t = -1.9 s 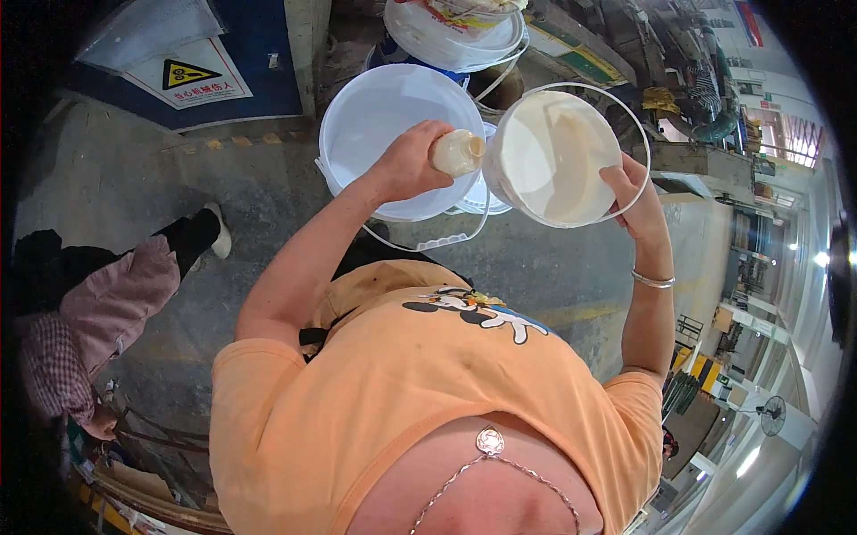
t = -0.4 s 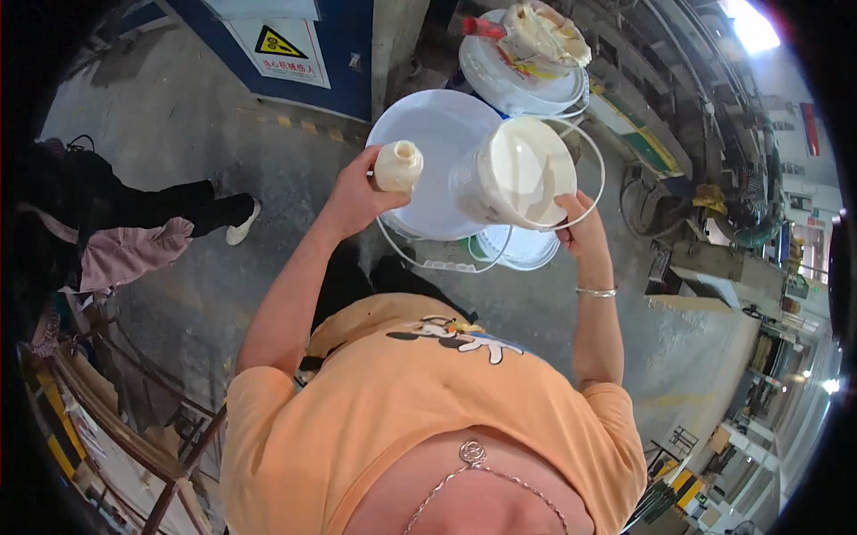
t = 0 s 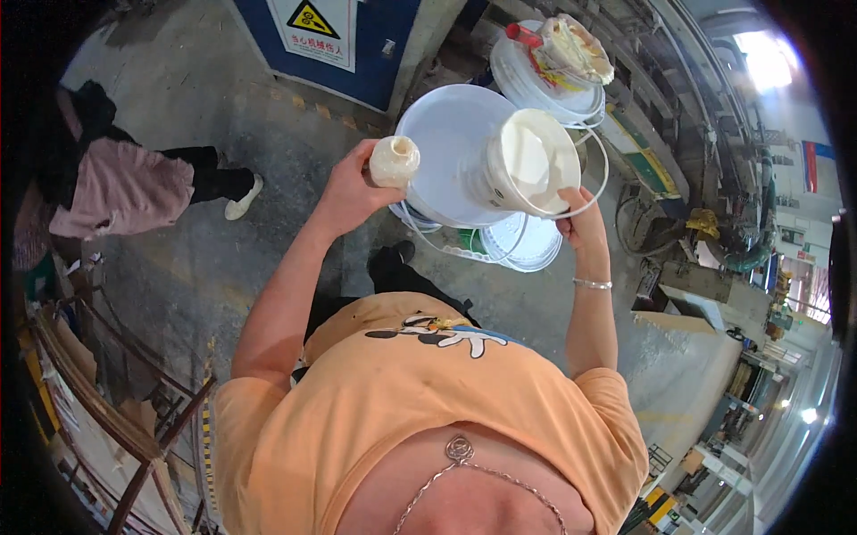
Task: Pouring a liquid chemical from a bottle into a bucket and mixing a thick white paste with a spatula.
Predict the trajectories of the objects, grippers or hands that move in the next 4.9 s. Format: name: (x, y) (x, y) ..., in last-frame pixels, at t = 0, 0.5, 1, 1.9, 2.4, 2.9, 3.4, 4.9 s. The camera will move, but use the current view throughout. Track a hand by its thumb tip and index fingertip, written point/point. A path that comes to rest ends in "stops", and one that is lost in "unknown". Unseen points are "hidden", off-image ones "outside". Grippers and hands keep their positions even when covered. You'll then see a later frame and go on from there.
small plastic glue bottle: (394, 162) (415, 173) (415, 165) (384, 185) (198, 347) (164, 429) (138, 429) (90, 378)
small white pail with handle: (529, 163) (508, 187) (503, 166) (496, 140) (286, 177) (116, 287) (92, 344) (61, 350)
left hand: (404, 194)/(396, 149) (402, 201)/(408, 154) (396, 185)/(402, 141) (388, 223)/(381, 168) (220, 361)/(195, 341) (170, 423)/(159, 425) (137, 422)/(135, 429) (97, 382)/(89, 381)
right hand: (563, 187)/(555, 191) (560, 195)/(550, 193) (553, 160)/(543, 163) (545, 135)/(536, 138) (330, 135)/(341, 135) (118, 243)/(125, 237) (84, 314)/(91, 310) (46, 325)/(51, 316)

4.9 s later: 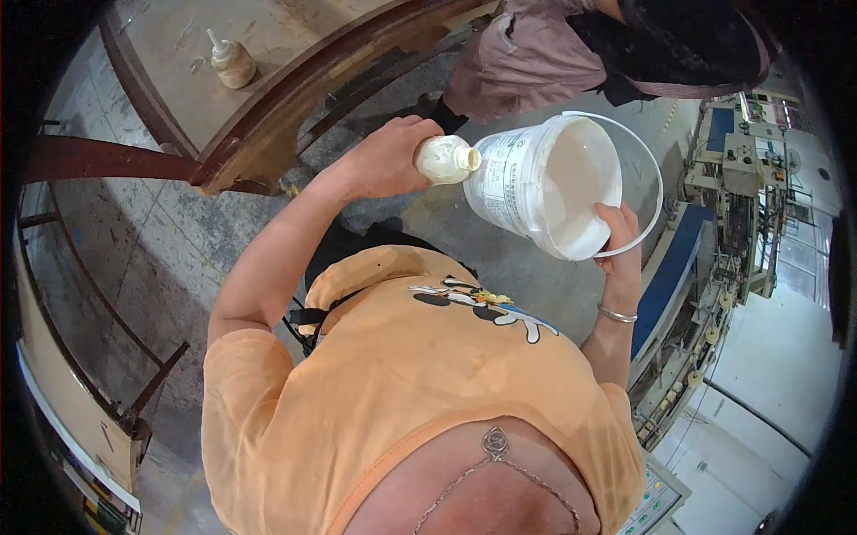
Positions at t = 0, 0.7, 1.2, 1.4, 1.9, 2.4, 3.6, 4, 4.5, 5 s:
small plastic glue bottle: (445, 159) (466, 152) (374, 122) (361, 115) (327, 100) (357, 73) (475, 486) (471, 523) (473, 516) outside
small white pail with handle: (549, 186) (556, 196) (535, 81) (511, 9) outside outside hidden hidden hidden hidden
left hand: (425, 181)/(441, 138) (457, 188)/(467, 140) (384, 151)/(377, 109) (372, 141)/(366, 101) (342, 123)/(334, 85) (367, 101)/(368, 65) (464, 486)/(479, 485) (462, 524)/(472, 524) (461, 521)/(475, 513) outside/(454, 533)
right hand: (604, 199)/(590, 190) (595, 211)/(582, 203) (576, 109)/(564, 112) (549, 33)/(539, 42) outside (471, 1)/(455, 18) (393, 499)/(388, 483) outside/(415, 529) outside/(475, 528) outside

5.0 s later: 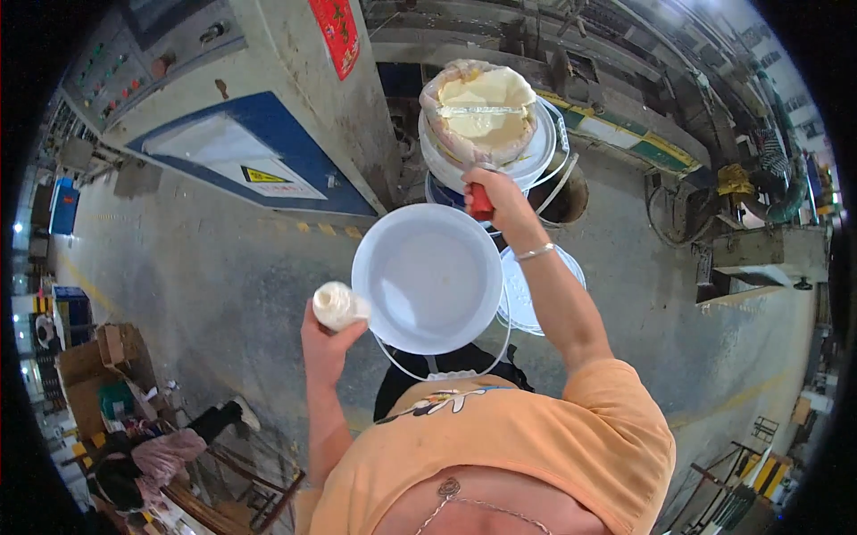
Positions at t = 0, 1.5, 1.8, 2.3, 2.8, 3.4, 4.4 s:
small plastic glue bottle: (340, 308) (412, 269) (428, 265) (418, 266) (365, 269) (346, 291) (357, 293)
paste-coated scoop with red handle: (479, 116) (517, 217) (521, 211) (520, 221) (479, 186) (475, 131) (501, 123)
left hand: (362, 322)/(340, 294) (419, 296)/(406, 258) (432, 289)/(420, 252) (421, 290)/(409, 251) (381, 294)/(363, 257) (365, 312)/(347, 282) (377, 310)/(359, 280)
right hand: (467, 174)/(470, 181) (591, 322)/(596, 305) (596, 319)/(602, 301) (594, 325)/(598, 311) (515, 255)/(520, 259) (494, 162)/(502, 177) (550, 124)/(537, 139)

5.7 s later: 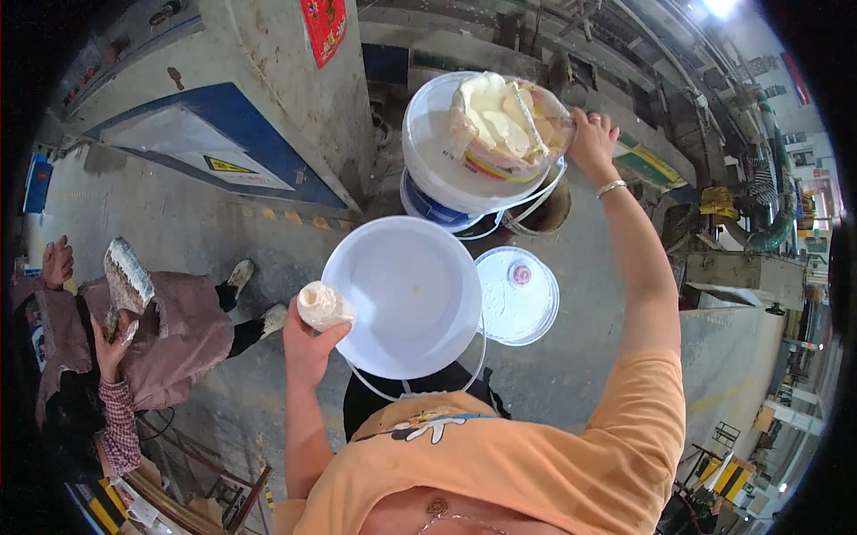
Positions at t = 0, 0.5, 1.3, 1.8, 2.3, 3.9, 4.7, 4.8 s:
small plastic glue bottle: (324, 308) (328, 311) (334, 311) (347, 306) (356, 298) (389, 243) (354, 250) (350, 249)
paste-coated scoop with red handle: (509, 126) (512, 124) (492, 131) (501, 131) (494, 123) (508, 171) (498, 191) (498, 191)
left hand: (346, 326)/(323, 295) (348, 328)/(325, 298) (355, 333)/(332, 298) (371, 334)/(342, 294) (378, 327)/(352, 280) (399, 281)/(385, 233) (372, 293)/(358, 237) (370, 293)/(355, 237)
right hand: (577, 135)/(579, 108) (585, 103)/(573, 107) (605, 202)/(562, 198) (538, 173)/(530, 191) (511, 169)/(514, 181) (556, 298)/(563, 294) (541, 315)/(544, 310) (541, 315)/(545, 311)

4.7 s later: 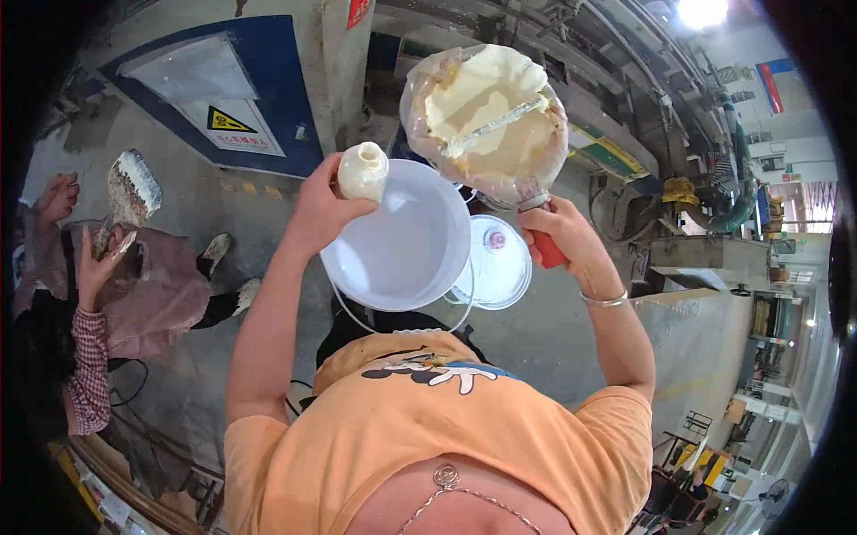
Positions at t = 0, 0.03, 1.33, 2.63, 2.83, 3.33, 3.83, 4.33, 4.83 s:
small plastic glue bottle: (363, 173) (360, 172) (389, 197) (395, 200) (394, 199) (397, 200) (389, 195) (401, 194) (402, 191)
paste-coated scoop with red handle: (486, 126) (487, 126) (495, 125) (503, 128) (501, 127) (507, 125) (498, 127) (501, 122) (508, 117)
left hand: (376, 209)/(366, 164) (374, 209)/(363, 165) (395, 228)/(384, 183) (400, 227)/(389, 183) (399, 226)/(388, 184) (401, 226)/(391, 185) (396, 224)/(385, 182) (404, 221)/(395, 181) (406, 218)/(395, 176)
right hand: (521, 221)/(523, 222) (522, 221)/(523, 222) (542, 238)/(546, 233) (546, 241)/(551, 234) (546, 241)/(551, 234) (549, 238)/(553, 231) (546, 238)/(549, 230) (548, 237)/(553, 230) (551, 235)/(555, 226)

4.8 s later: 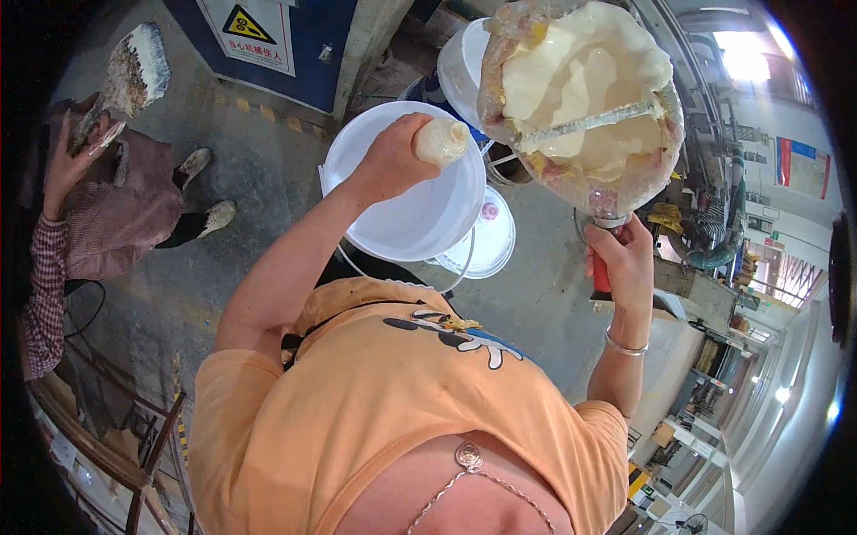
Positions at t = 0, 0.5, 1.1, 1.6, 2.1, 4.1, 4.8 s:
small plastic glue bottle: (441, 142) (435, 139) (449, 135) (458, 135) (463, 135) stops
paste-coated scoop with red handle: (581, 107) (575, 97) (585, 102) (597, 104) hidden (609, 108) (610, 110)
left hand: (438, 171)/(437, 124) (430, 169)/(431, 126) (447, 164)/(446, 118) (452, 161)/(453, 121) (458, 164)/(459, 119) stops

